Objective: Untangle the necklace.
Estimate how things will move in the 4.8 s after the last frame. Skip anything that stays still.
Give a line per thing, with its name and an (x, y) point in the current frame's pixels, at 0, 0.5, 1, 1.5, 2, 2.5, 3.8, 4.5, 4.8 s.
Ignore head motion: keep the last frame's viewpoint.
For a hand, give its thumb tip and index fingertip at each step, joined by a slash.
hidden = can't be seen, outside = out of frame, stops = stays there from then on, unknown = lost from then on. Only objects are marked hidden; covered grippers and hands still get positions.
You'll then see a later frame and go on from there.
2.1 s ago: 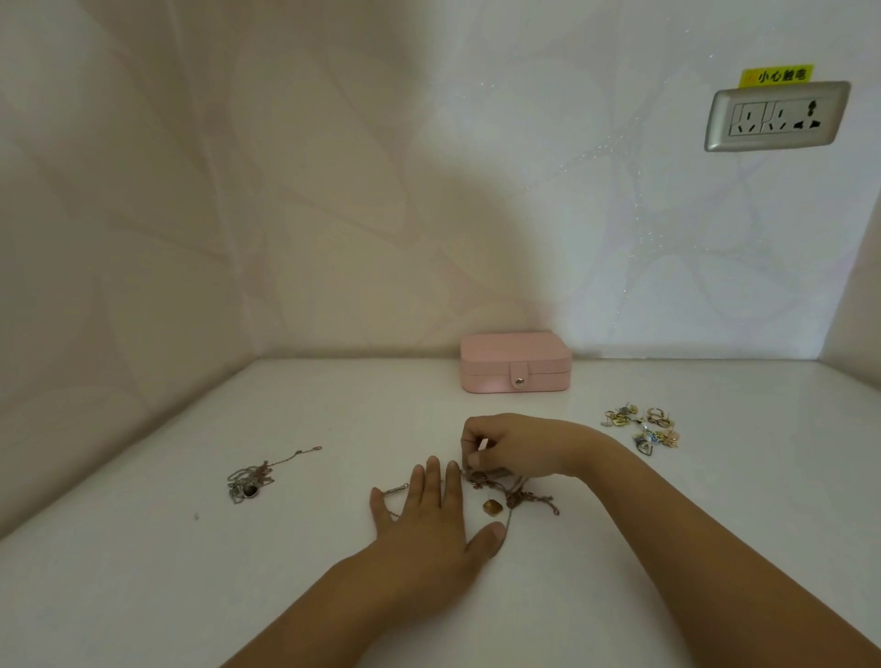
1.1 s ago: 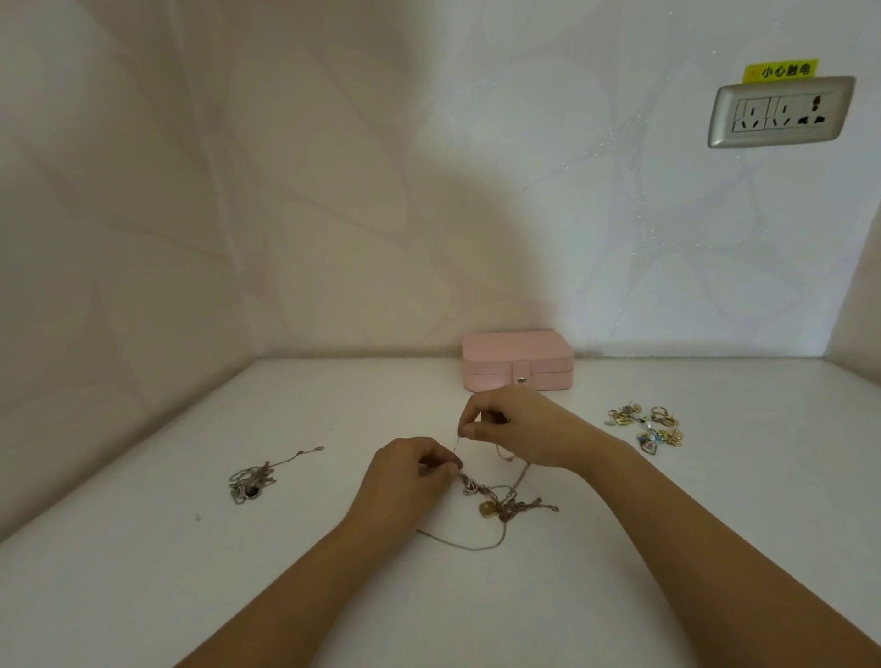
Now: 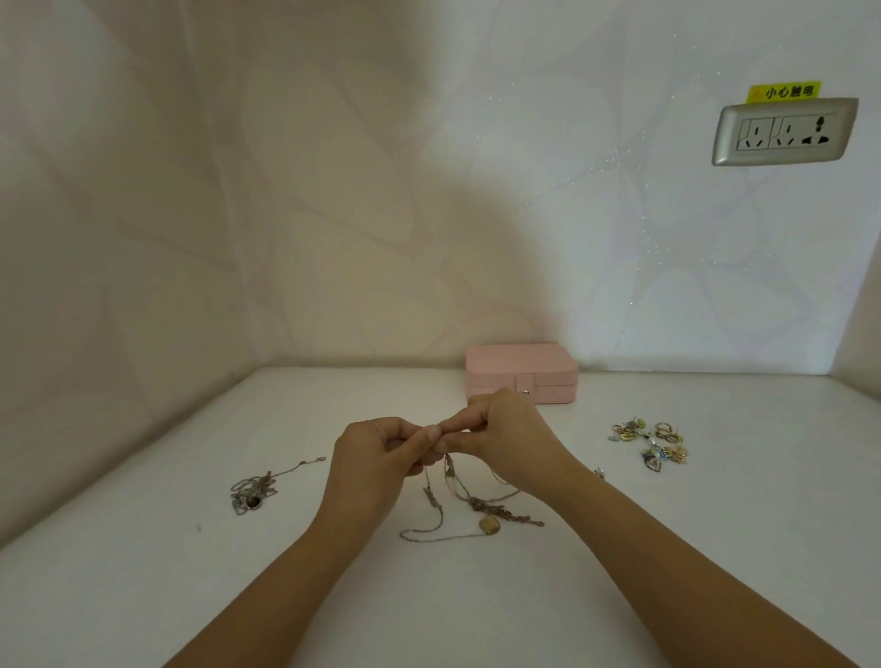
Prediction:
tangled thin chain necklace with charms: (465, 496) (463, 495) (461, 493) (459, 493) (456, 488) (442, 449) (434, 486) (495, 480) (501, 492)
left hand: (435, 427)/(442, 445) (432, 423)/(432, 446) (439, 424)/(438, 445) (439, 434)/(439, 440) (433, 436)/(435, 447) (414, 423)/(415, 436) (397, 414)/(373, 460) (401, 431)/(417, 426) (366, 468)/(403, 459)
right hand: (432, 436)/(428, 427) (432, 437)/(428, 427) (440, 427)/(436, 425) (442, 426)/(436, 425) (445, 437)/(443, 441) (455, 426)/(490, 448) (449, 427)/(494, 440) (531, 392)/(510, 380) (502, 427)/(488, 410)

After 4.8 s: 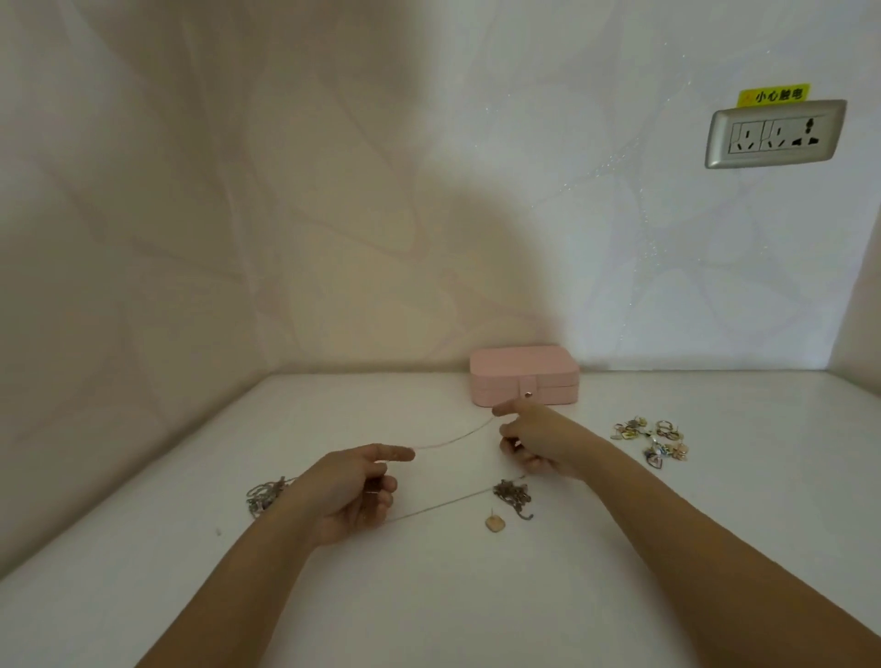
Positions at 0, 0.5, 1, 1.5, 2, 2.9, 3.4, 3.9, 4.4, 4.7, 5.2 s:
tangled thin chain necklace with charms: (507, 492) (461, 494) (463, 498) (466, 494) (475, 492) (483, 477) (484, 476) (489, 476) (475, 453) (460, 470) (461, 475)
left hand: (377, 471)/(411, 461) (394, 463)/(398, 443) (442, 481)/(447, 444) (443, 484)/(448, 446) (451, 486)/(446, 446) (447, 482)/(414, 443) (447, 482)/(414, 443) (448, 483)/(415, 445) (442, 486)/(412, 446) (462, 442)/(461, 432) (413, 413)/(420, 423)
right hand: (506, 428)/(492, 412) (446, 434)/(440, 430) (455, 490)/(456, 486) (466, 465)/(464, 460) (532, 449)/(528, 444) (494, 473)/(487, 473) (492, 468)/(487, 463) (504, 475)/(505, 474) (479, 434)/(480, 440) (451, 429)/(458, 439) (439, 443)/(437, 443)

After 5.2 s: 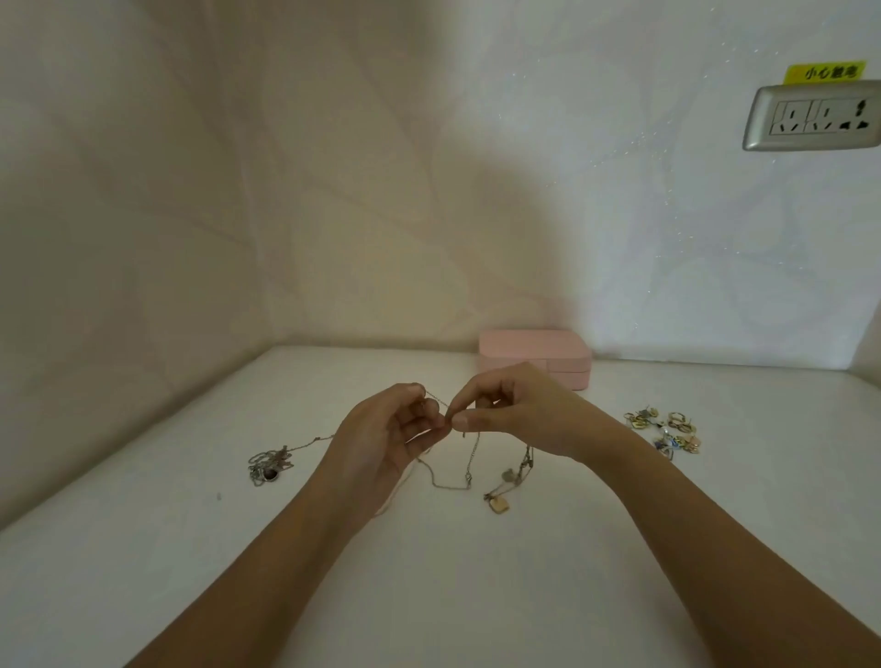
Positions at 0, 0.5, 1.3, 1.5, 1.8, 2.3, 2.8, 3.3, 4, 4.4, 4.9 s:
tangled thin chain necklace with charms: (468, 455) (454, 452) (468, 443) (471, 446) (474, 446) (488, 422) (487, 439) (468, 441) (471, 454) (466, 445) (481, 446)
left hand: (422, 389)/(429, 398) (423, 382)/(425, 392) (383, 374)/(397, 382) (389, 375)/(408, 357) (388, 376)/(409, 337) (412, 393)/(418, 328) (412, 462)/(422, 486) (477, 552)/(454, 457) (478, 575)/(419, 414) (473, 584)/(430, 414) (477, 586)/(439, 422)
right hand: (447, 420)/(445, 421) (444, 423)/(454, 432) (451, 419)/(446, 421) (453, 410)/(442, 415) (460, 429)/(458, 435) (498, 408)/(486, 399) (504, 400)/(492, 408) (493, 388)/(497, 403) (490, 405)/(496, 410) (504, 373)/(515, 385) (556, 332)/(530, 335)

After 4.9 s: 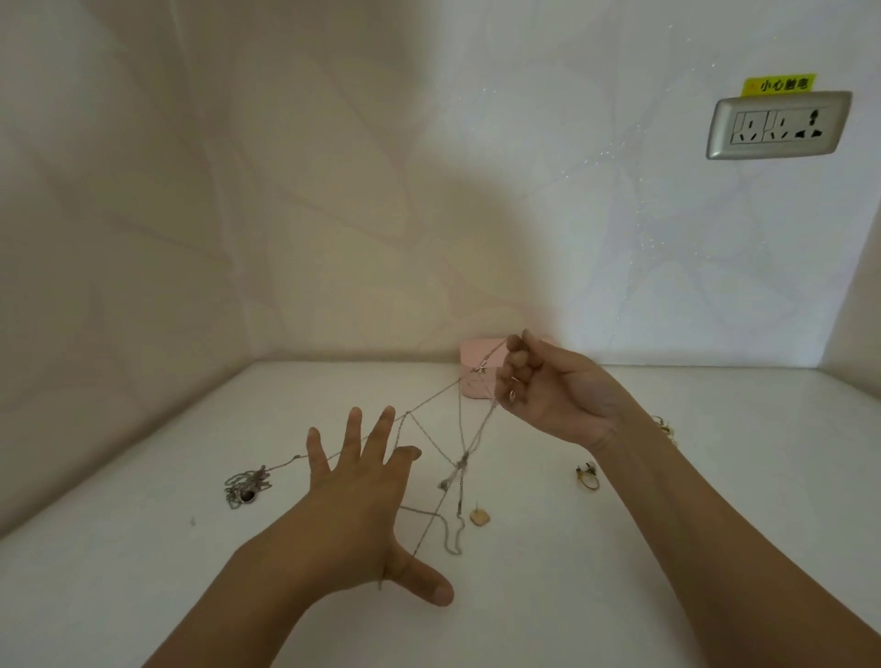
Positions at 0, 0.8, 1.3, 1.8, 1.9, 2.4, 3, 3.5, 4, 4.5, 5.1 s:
tangled thin chain necklace with charms: (458, 459) (467, 436) (489, 447) (509, 453) (510, 455) (523, 426) (489, 432) (471, 410) (416, 467) (406, 481) (414, 493)
left hand: (456, 603)/(419, 435) (443, 525)/(422, 452) (493, 541)/(474, 464) (511, 535)/(505, 489) (497, 482)/(476, 437) (485, 439)/(514, 441) (366, 402)/(347, 420) (344, 393)/(377, 359) (316, 383)/(359, 404) (279, 469)/(285, 481) (395, 466)/(389, 430)
right hand: (527, 343)/(504, 345) (514, 385)/(478, 331) (513, 317)/(495, 377) (505, 309)/(466, 339) (501, 308)/(455, 340) (568, 267)/(479, 273) (616, 304)/(504, 316) (613, 316)/(493, 321) (467, 384)/(433, 418) (484, 425)/(463, 409) (412, 470)/(413, 473)

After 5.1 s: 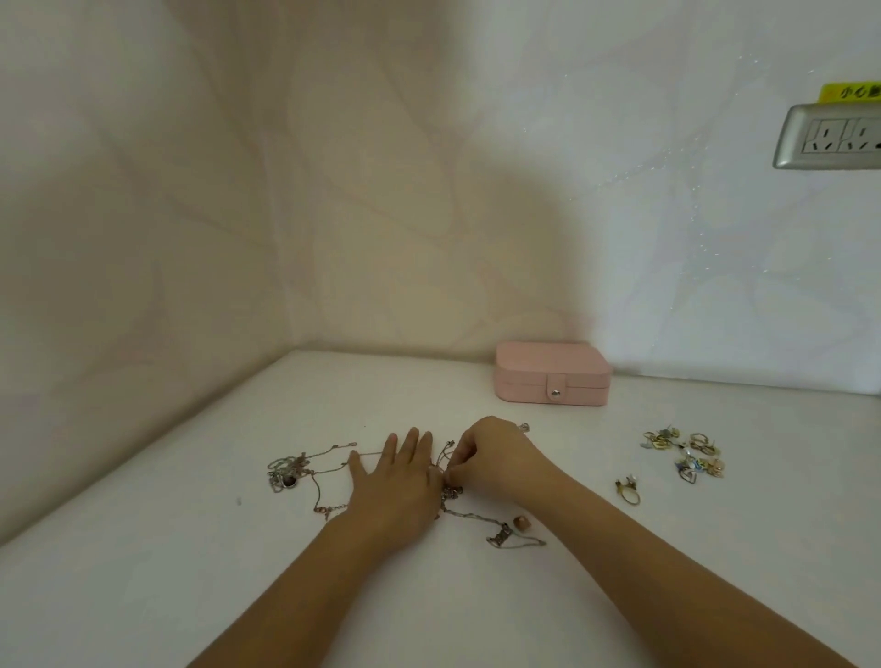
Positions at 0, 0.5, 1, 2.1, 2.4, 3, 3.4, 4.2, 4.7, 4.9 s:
tangled thin chain necklace with charms: (449, 492) (434, 498) (485, 462) (470, 482) (467, 482) (441, 481) (450, 467) (445, 465) (467, 450) (455, 455)
left hand: (431, 464)/(425, 427) (417, 457)/(412, 422) (429, 459)/(409, 420) (455, 416)/(469, 409) (433, 400)/(450, 410) (433, 388)/(446, 399) (404, 380)/(419, 398) (441, 397)/(452, 419) (446, 433)/(460, 444) (428, 426)/(433, 438)
right hand: (448, 469)/(448, 472) (430, 492)/(440, 492) (498, 445)/(506, 448) (472, 431)/(453, 399) (485, 429)/(472, 434) (445, 453)/(432, 447) (452, 434)/(444, 434) (480, 391)/(464, 397) (569, 373)/(568, 379) (573, 397)/(577, 411)

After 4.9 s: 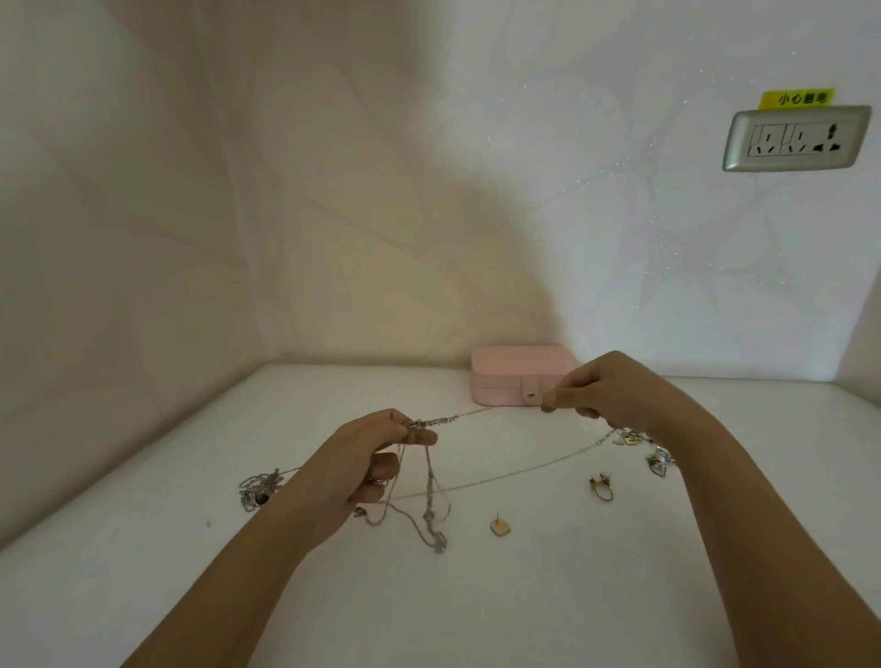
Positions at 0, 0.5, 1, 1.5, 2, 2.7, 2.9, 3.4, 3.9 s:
tangled thin chain necklace with charms: (429, 461) (450, 501) (435, 507) (438, 492) (463, 473) (518, 417) (506, 426) (488, 461) (476, 447)
left hand: (402, 434)/(406, 446) (448, 481)/(448, 496) (445, 452)/(445, 472) (434, 438)/(431, 463) (429, 416)/(427, 462) (352, 395)/(338, 411) (370, 401)/(390, 356) (300, 382)/(352, 403) (262, 401)/(293, 474)
right hand: (543, 398)/(548, 411) (568, 441)/(573, 448) (448, 486)/(438, 477) (453, 463)/(451, 465) (469, 402)/(482, 413) (549, 373)/(545, 372) (546, 363)/(539, 366) (512, 437)/(516, 434) (573, 351)/(580, 415)

